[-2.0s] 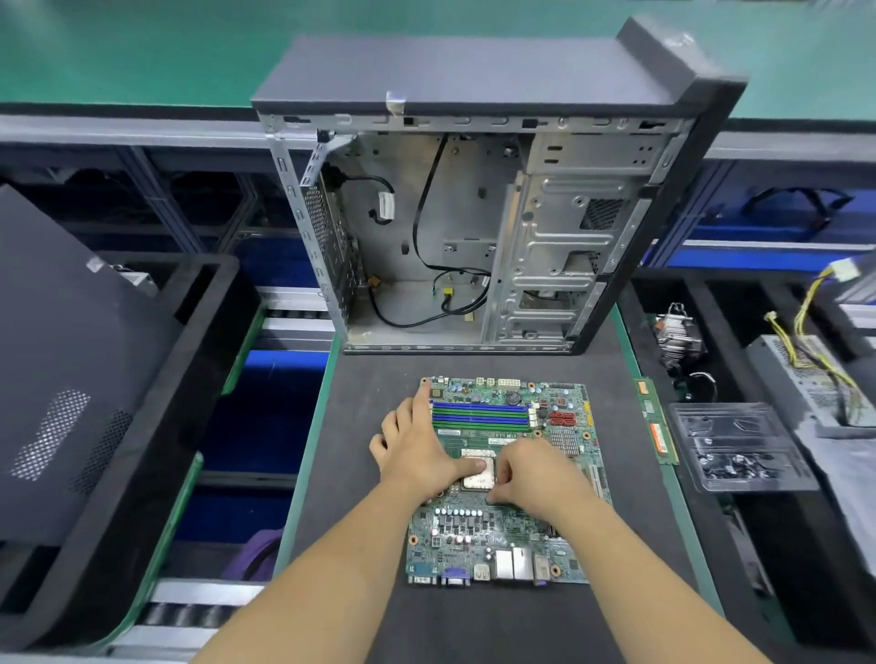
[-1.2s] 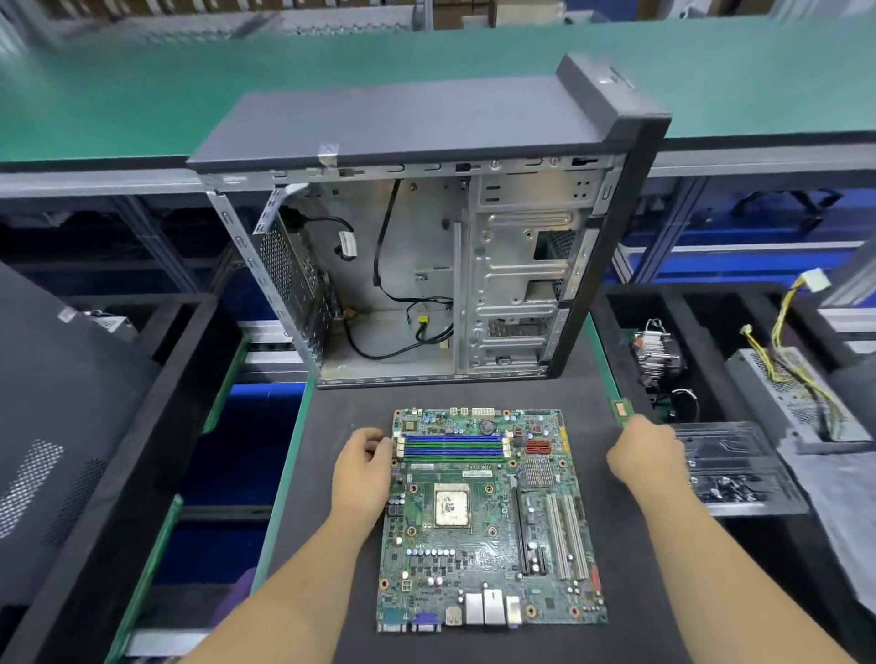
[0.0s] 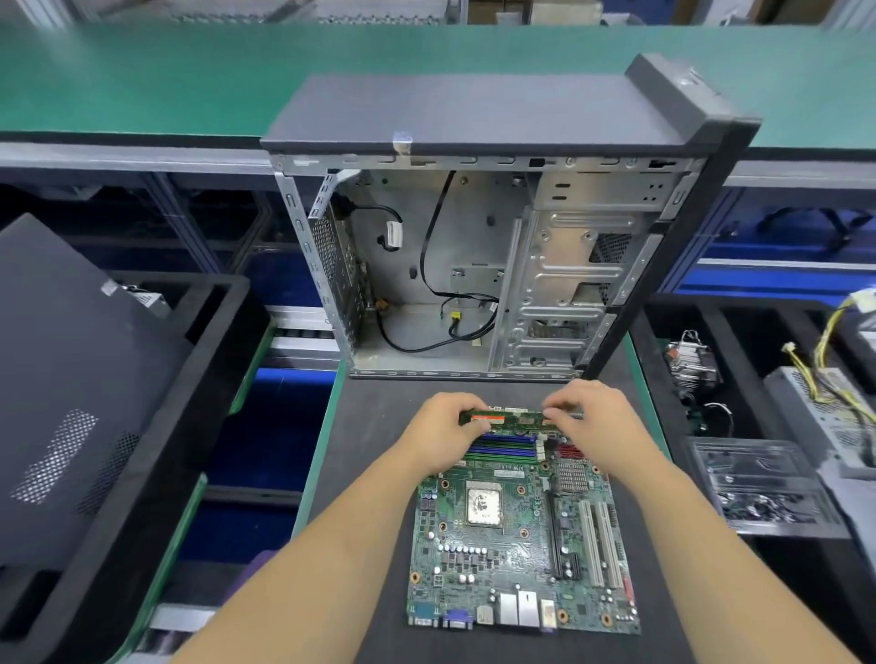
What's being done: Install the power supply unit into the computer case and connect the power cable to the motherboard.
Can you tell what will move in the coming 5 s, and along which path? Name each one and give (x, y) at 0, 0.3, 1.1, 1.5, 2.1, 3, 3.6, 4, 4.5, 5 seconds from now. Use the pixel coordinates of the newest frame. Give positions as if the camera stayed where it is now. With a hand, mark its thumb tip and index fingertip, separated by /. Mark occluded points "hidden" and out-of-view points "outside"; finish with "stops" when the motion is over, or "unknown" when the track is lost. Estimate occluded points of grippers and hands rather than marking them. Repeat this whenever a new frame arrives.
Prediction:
green RAM stick: (508, 420) (486, 414) (478, 426) (480, 427) (487, 428) stops
left hand: (485, 418)/(490, 424) (457, 420)/(462, 389) (425, 419)/(430, 421) (428, 418)/(435, 412) (446, 420)/(453, 419) (439, 418)/(450, 413) (467, 416)/(422, 399) (469, 421)/(417, 399) (472, 418)/(423, 407) (467, 425)/(423, 413)
right hand: (545, 412)/(537, 410) (531, 414)/(523, 413) (526, 421)/(515, 420) (529, 423)/(518, 428) (546, 421)/(535, 420) (541, 426)/(537, 431) (506, 426)/(551, 437) (496, 428)/(546, 430) (496, 426)/(545, 430) (490, 433)/(537, 434)

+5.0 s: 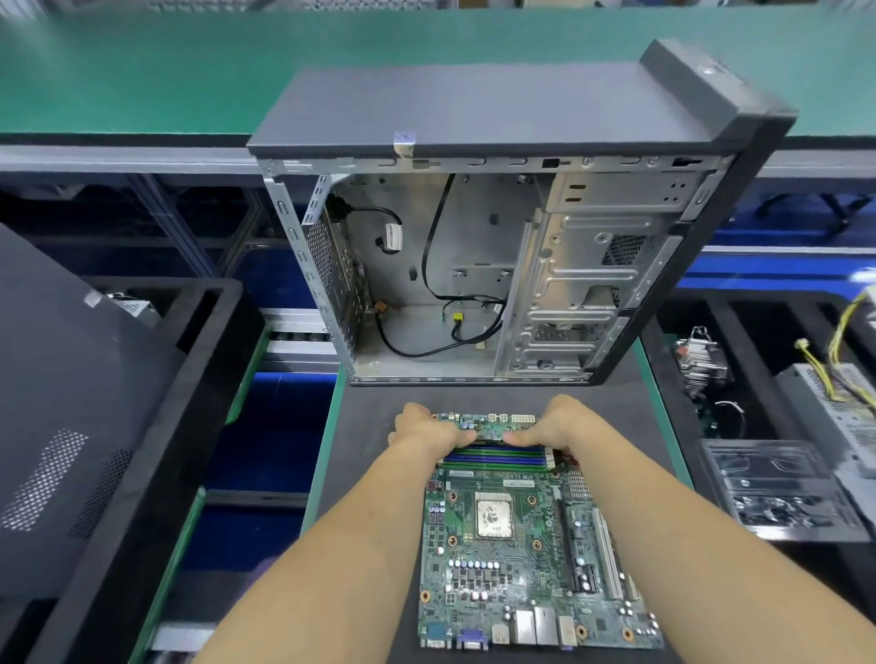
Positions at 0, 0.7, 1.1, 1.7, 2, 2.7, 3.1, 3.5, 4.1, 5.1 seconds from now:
green RAM stick: (491, 442) (497, 442) (497, 442) (497, 442) (497, 442) (497, 442) (639, 407) (769, 425) (761, 434) (761, 434)
green motherboard: (530, 523) (530, 523) (530, 523) (530, 523) (530, 523) (533, 523) (688, 496) (840, 514) (824, 518) (824, 518)
open computer case: (498, 256) (498, 256) (498, 256) (498, 256) (498, 256) (498, 256) (498, 256) (498, 256) (498, 256) (520, 325)
short black cable with white tag: (391, 231) (391, 231) (391, 231) (391, 231) (391, 231) (391, 231) (391, 231) (391, 231) (391, 231) (400, 299)
long flat black cable: (424, 270) (424, 270) (424, 270) (424, 270) (424, 270) (424, 270) (424, 270) (424, 270) (424, 270) (424, 342)
left hand: (473, 433)/(427, 419) (452, 449)/(431, 430) (444, 451)/(432, 428) (579, 391)/(558, 352) (505, 368)/(512, 374) (443, 457)/(430, 463) (572, 424)/(582, 455) (718, 457)/(710, 467) (534, 352)/(540, 354) (303, 266)/(313, 279)
right hand: (497, 440)/(546, 440) (545, 460)/(564, 476) (548, 461)/(566, 474) (569, 400)/(544, 384) (646, 423)/(621, 441) (580, 478)/(603, 460) (764, 450)/(764, 427) outside (674, 309)/(691, 288) (673, 213)/(694, 276)

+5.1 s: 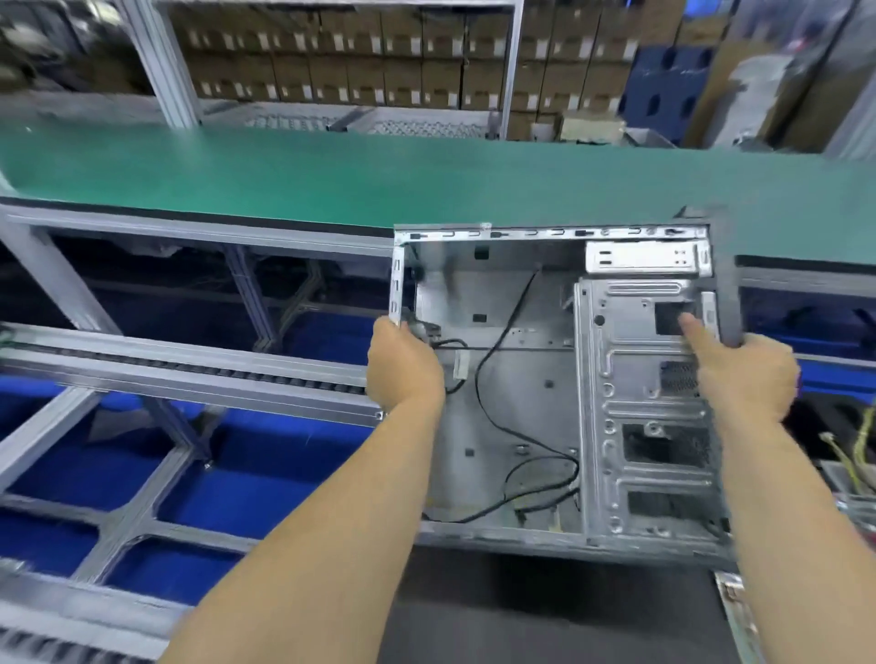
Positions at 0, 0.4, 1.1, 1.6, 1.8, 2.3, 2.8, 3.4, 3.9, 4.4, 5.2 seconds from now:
green RAM stick: (785, 521) (785, 521) (785, 521) (785, 521) (785, 521) (785, 521) (785, 521) (785, 521) (785, 521) (785, 521) (825, 500)
green motherboard: (808, 637) (808, 637) (808, 637) (808, 637) (808, 637) (808, 637) (808, 637) (808, 637) (862, 616) (836, 615) outside
open computer case: (561, 390) (534, 469) (534, 477) (513, 438) (512, 439) (520, 445) (534, 466) (555, 475) (542, 471) stops
short black cable with white tag: (460, 361) (433, 457) (434, 451) (435, 446) (455, 462) (479, 482) (497, 522) (516, 535) (508, 535) (501, 536) (501, 536)
long flat black cable: (479, 397) (452, 486) (447, 500) (458, 464) (482, 474) (508, 484) (510, 515) (530, 529) (504, 518) stops
left hand: (393, 327)/(398, 338) (374, 420)/(379, 417) (491, 386)/(483, 347) (439, 378)/(421, 375) (428, 389)/(408, 370) (431, 406)/(406, 350) (427, 442)/(396, 386) (448, 454)/(414, 401) (729, 464)/(728, 438) (765, 569)/(690, 534) (777, 543)/(756, 554)
right hand: (687, 313)/(709, 365) (617, 386)/(662, 413) (477, 575)/(507, 613) (539, 493)/(571, 525) (589, 448)/(612, 477) (633, 459)/(647, 405) (661, 471)/(685, 428) (666, 476)/(667, 451) (825, 515)/(850, 506) (835, 576)/outside outside

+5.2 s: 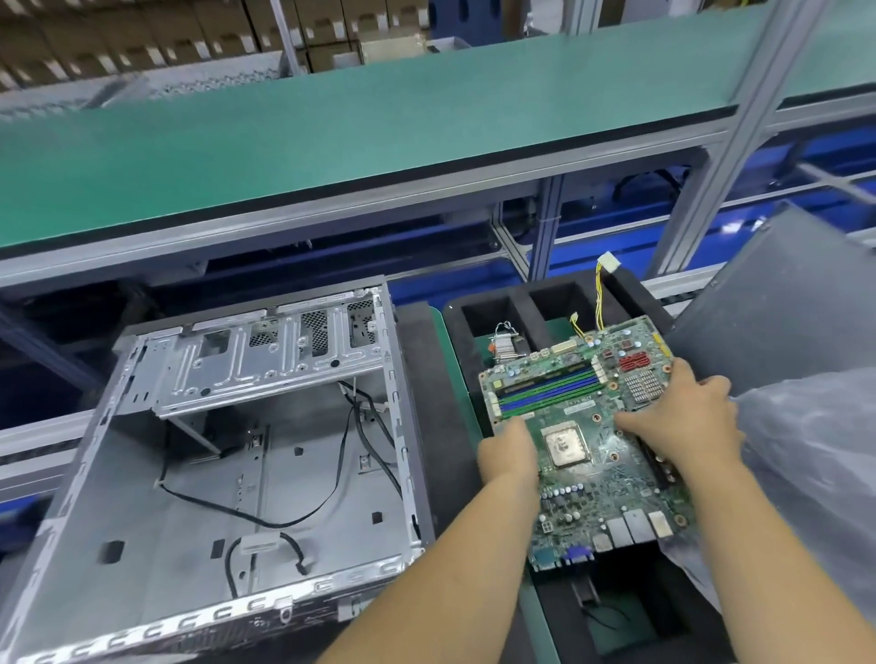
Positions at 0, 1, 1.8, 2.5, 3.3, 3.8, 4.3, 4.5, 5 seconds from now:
green RAM stick: (543, 379) (187, 348) (145, 428) (221, 457) (226, 452) (236, 436) (226, 441) (236, 440) (225, 440)
green motherboard: (598, 438) (294, 413) (307, 445) (327, 483) (298, 494) (307, 486) (304, 483) (309, 488) (301, 493)
left hand: (515, 433)/(510, 447) (159, 438)/(161, 460) (213, 467)/(208, 476) (202, 429)/(207, 431) (197, 432)/(179, 448) (192, 434)/(183, 440) (190, 456)/(180, 454) (188, 456)/(182, 468) (188, 455)/(185, 461)
right hand: (611, 423)/(675, 377) (277, 415)/(340, 354) (260, 507)/(304, 483) (287, 487)/(351, 473) (295, 471)/(337, 453) (306, 467)/(350, 461) (297, 459)/(345, 432) (310, 426)/(367, 411) (321, 386)/(320, 409)

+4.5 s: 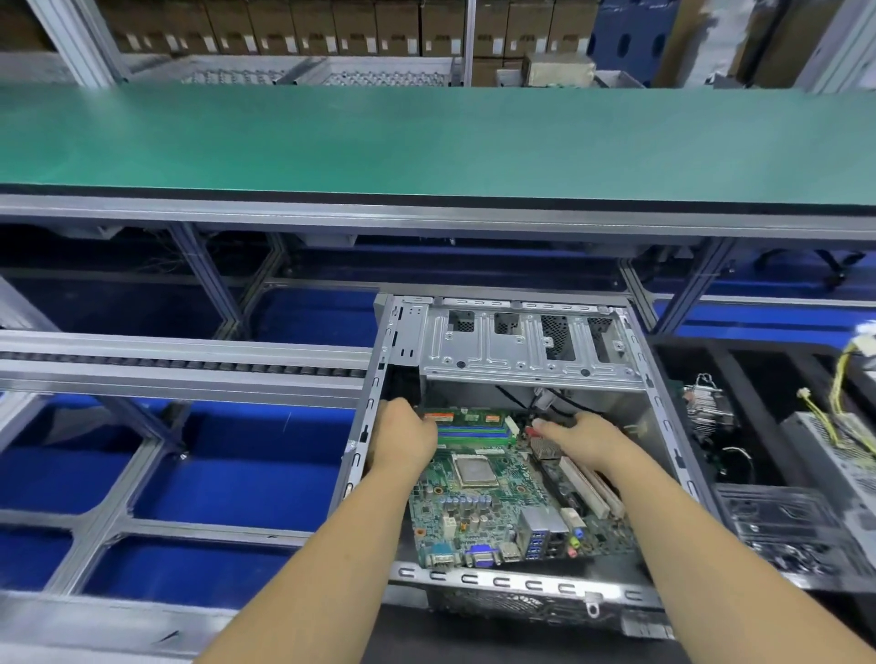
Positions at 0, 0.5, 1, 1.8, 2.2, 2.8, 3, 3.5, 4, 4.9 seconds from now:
green RAM stick: (467, 418) (464, 413) (470, 413) (478, 415) (504, 422) (502, 425) (507, 415) (508, 400) stops
green motherboard: (508, 482) (504, 479) (513, 475) (525, 481) (532, 492) (528, 493) (526, 485) (521, 468) (516, 467) (513, 460)
short black cable with white tag: (475, 545) (475, 545) (475, 545) (475, 545) (475, 545) (475, 545) (475, 545) (475, 545) (468, 547) (449, 548)
left hand: (423, 419)/(414, 427) (426, 418)/(417, 422) (430, 417)/(422, 422) (438, 418)/(422, 409) (465, 440)/(449, 412) (451, 436)/(428, 426) (458, 435)/(447, 419) (453, 425)/(444, 416) (451, 427)/(451, 400) (470, 413)/(462, 392)
right hand: (531, 425)/(569, 425) (526, 388)/(516, 408) (521, 399)/(528, 421) (581, 435)/(580, 429) (571, 449)/(607, 437) (485, 483)/(527, 498) (477, 565)/(518, 543) (492, 551)/(510, 531) (469, 556)/(505, 565) (469, 588)/(448, 543)

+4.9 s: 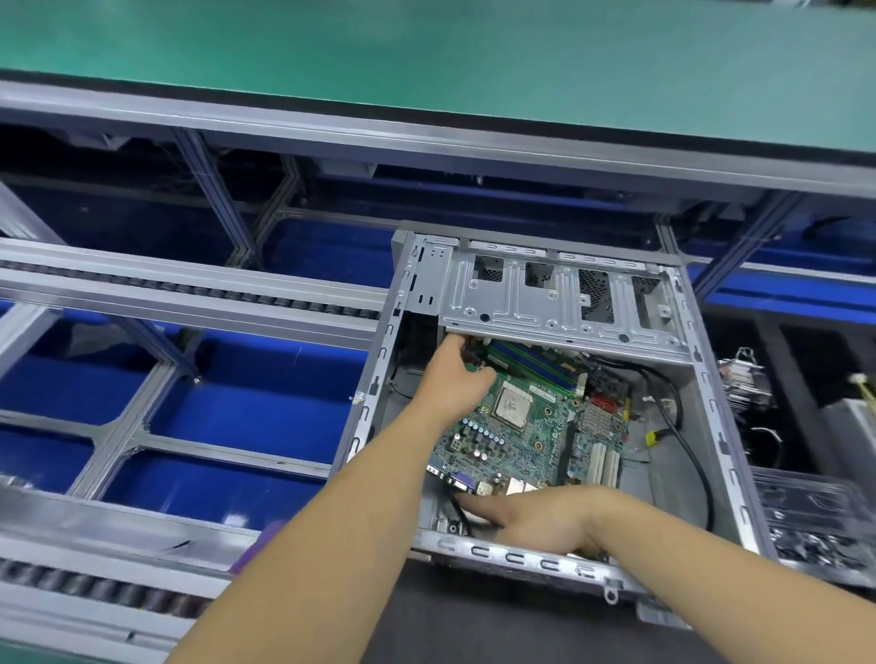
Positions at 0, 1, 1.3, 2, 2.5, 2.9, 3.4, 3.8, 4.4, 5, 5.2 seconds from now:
green RAM stick: (534, 356) (523, 369) stops
green motherboard: (537, 426) (531, 444) stops
short black cable with white tag: (460, 513) (493, 478) (524, 500) (506, 496) (492, 503) (482, 513) (493, 514) (492, 513) (491, 512) (495, 505) (503, 508)
left hand: (490, 369)/(483, 345) (473, 390)/(457, 382) (454, 396)/(443, 397) (448, 413)/(441, 415) (447, 411)/(443, 413) (450, 407)/(442, 408) (450, 392)/(440, 393) stops
right hand: (475, 547)/(455, 498) (491, 499)/(498, 499) (495, 425)/(486, 448) (494, 451)/(488, 459) (492, 475)/(491, 473) (479, 486)/(482, 483) (474, 485)/(480, 482) (475, 486)/(484, 483) (471, 490)/(481, 481) (463, 478)/(463, 476) (478, 483)/(474, 482)

